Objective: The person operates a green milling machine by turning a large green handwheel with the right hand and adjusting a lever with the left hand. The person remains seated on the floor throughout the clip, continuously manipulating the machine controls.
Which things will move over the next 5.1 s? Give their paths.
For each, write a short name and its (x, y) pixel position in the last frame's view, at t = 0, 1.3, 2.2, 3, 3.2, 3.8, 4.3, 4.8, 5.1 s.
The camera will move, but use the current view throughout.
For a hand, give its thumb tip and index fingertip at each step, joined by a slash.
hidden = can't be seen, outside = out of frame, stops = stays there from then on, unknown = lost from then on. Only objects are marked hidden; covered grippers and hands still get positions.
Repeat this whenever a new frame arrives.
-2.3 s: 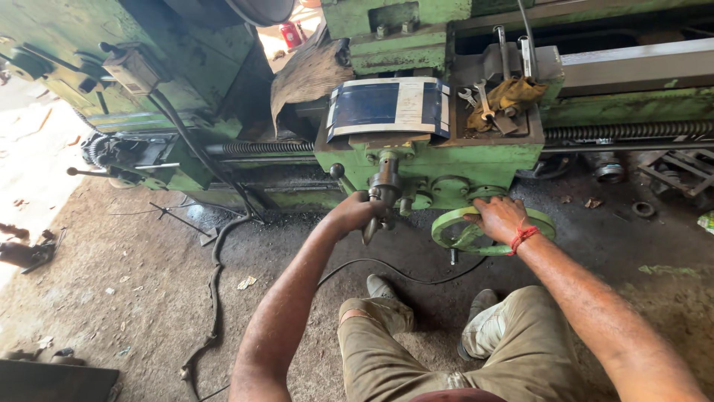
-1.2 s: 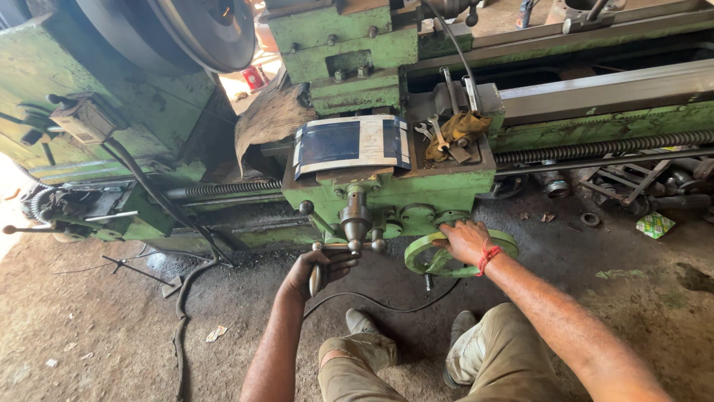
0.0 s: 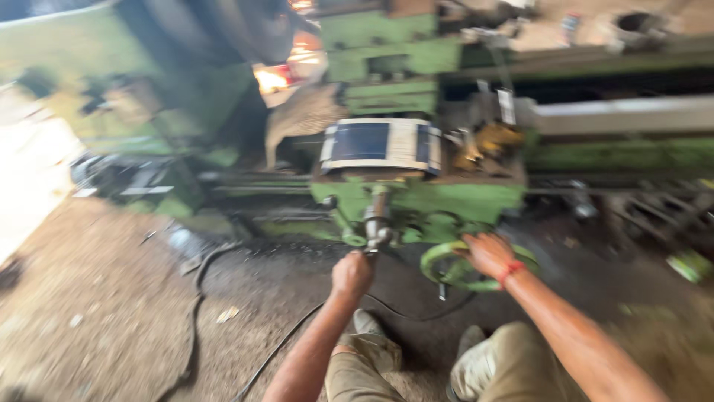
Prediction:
steel ball crank handle: (376, 240) (390, 238) (391, 238) (385, 237) (383, 239) (378, 242) stops
left hand: (366, 256)/(359, 263) (401, 236)/(411, 255) (398, 224)/(427, 234) (399, 238)/(386, 240) (390, 238)/(380, 242) (361, 244)/(376, 243) (352, 251)/(375, 244) (361, 256)/(371, 256) (367, 253)/(355, 262)

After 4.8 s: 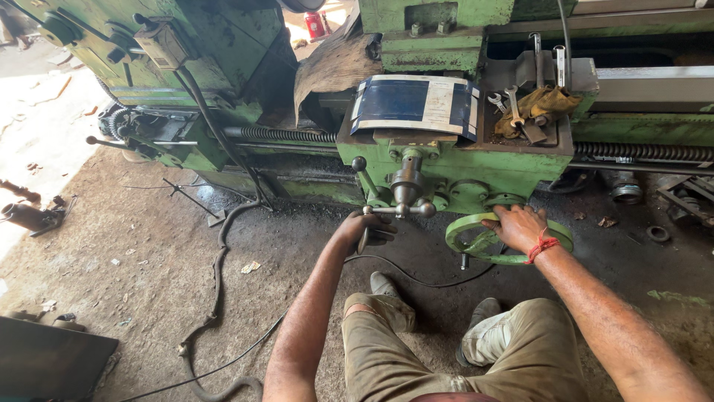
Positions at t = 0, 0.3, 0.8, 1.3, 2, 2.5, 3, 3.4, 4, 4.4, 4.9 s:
left hand: (377, 220)/(388, 221) (384, 218)/(370, 226) (397, 222)/(384, 235) (408, 221)/(398, 238) (414, 221)/(411, 239) (422, 209)/(444, 234) (420, 206)/(460, 229) (416, 200)/(450, 215) (423, 202)/(420, 211) (398, 208)/(395, 207) (372, 214)/(391, 209)
right hand: (482, 224)/(495, 217) (480, 224)/(495, 216) (488, 225)/(501, 204) (492, 223)/(495, 207) (492, 226)/(494, 210) (488, 225)/(494, 204) (486, 226)/(488, 210) stops

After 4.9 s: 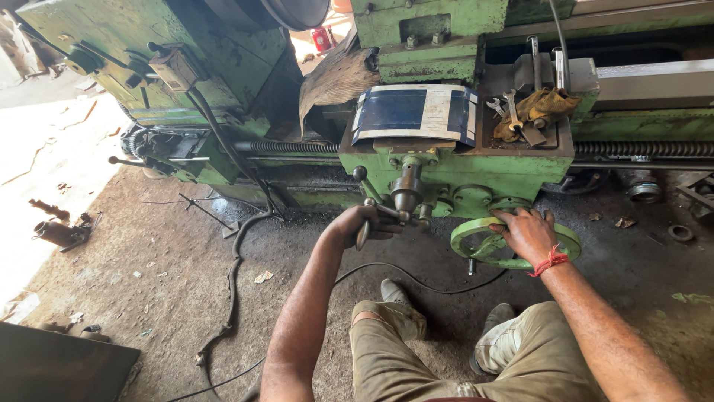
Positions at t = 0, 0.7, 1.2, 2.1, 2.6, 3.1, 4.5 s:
left hand: (376, 219)/(394, 213) (381, 225)/(377, 227) (402, 226)/(389, 239) (423, 221)/(423, 233) (423, 212)/(451, 235) (420, 204)/(462, 225) (400, 213)/(397, 212)

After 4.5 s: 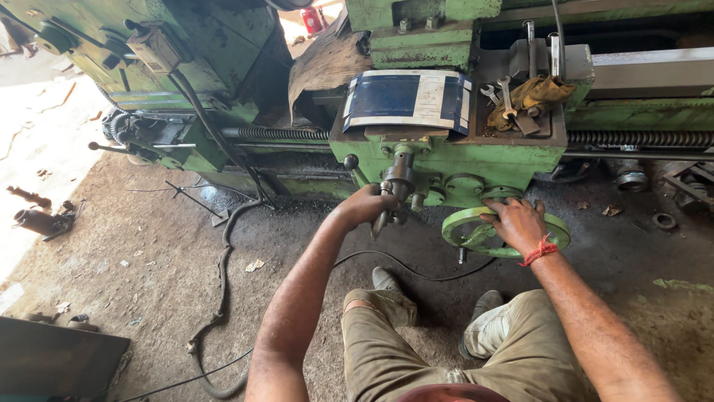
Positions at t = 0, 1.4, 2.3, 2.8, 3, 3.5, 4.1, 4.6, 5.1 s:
steel ball crank handle: (393, 204) (407, 206) (418, 211) (416, 202) (416, 210) (398, 204) (398, 198) (388, 200) (390, 202)
left hand: (394, 204)/(391, 203) (379, 222)/(376, 228) (425, 217)/(428, 234) (426, 200)/(442, 229) (424, 204)/(451, 222) (408, 189)/(434, 202) (410, 203)/(397, 201) (378, 200)/(384, 195) (361, 212)/(387, 204)
right hand: (482, 219)/(485, 202) (500, 221)/(506, 206) (488, 205)/(499, 202) (483, 211)/(491, 196) (494, 217)/(498, 200) (483, 215)/(487, 198) stops

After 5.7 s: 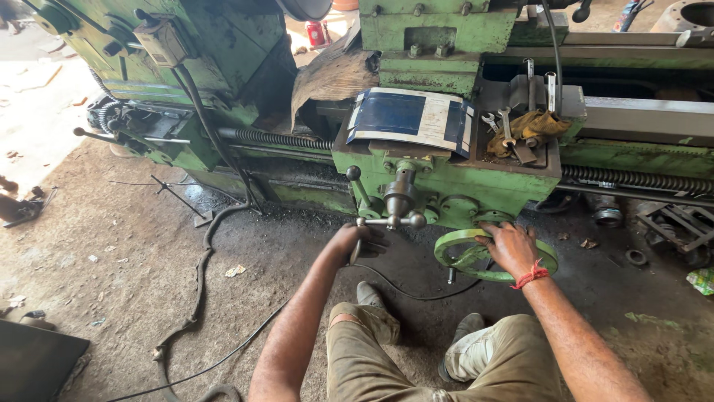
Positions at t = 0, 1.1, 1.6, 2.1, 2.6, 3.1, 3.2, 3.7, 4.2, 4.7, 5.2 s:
left hand: (372, 234)/(381, 233) (407, 230)/(402, 239) (414, 221)/(440, 248) (411, 209)/(445, 230) (423, 225)/(418, 223) (388, 216)/(388, 215) (379, 215)/(384, 214) (361, 228)/(384, 222) (369, 230)/(369, 230) (389, 235)/(375, 246) (405, 234)/(400, 250)

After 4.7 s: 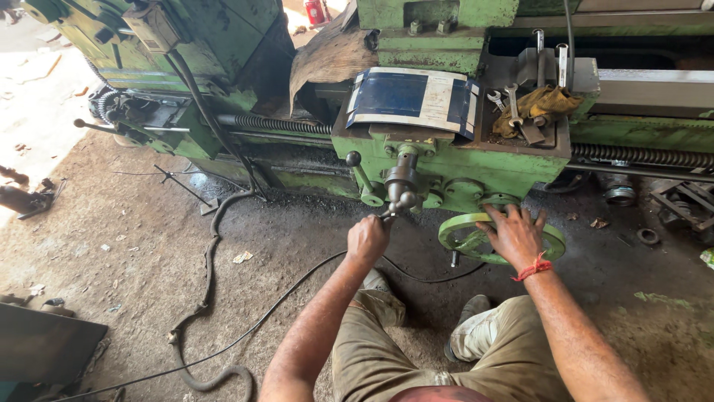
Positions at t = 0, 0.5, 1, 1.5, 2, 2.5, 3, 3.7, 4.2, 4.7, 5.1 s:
left hand: (392, 218)/(378, 230) (408, 216)/(403, 233) (417, 208)/(431, 233) (417, 199)/(453, 225) (435, 194)/(441, 214) (440, 214)/(410, 209) (402, 202)/(395, 200) (365, 206)/(387, 203) (372, 211)/(369, 212) (392, 214)/(377, 228) (405, 216)/(404, 229)

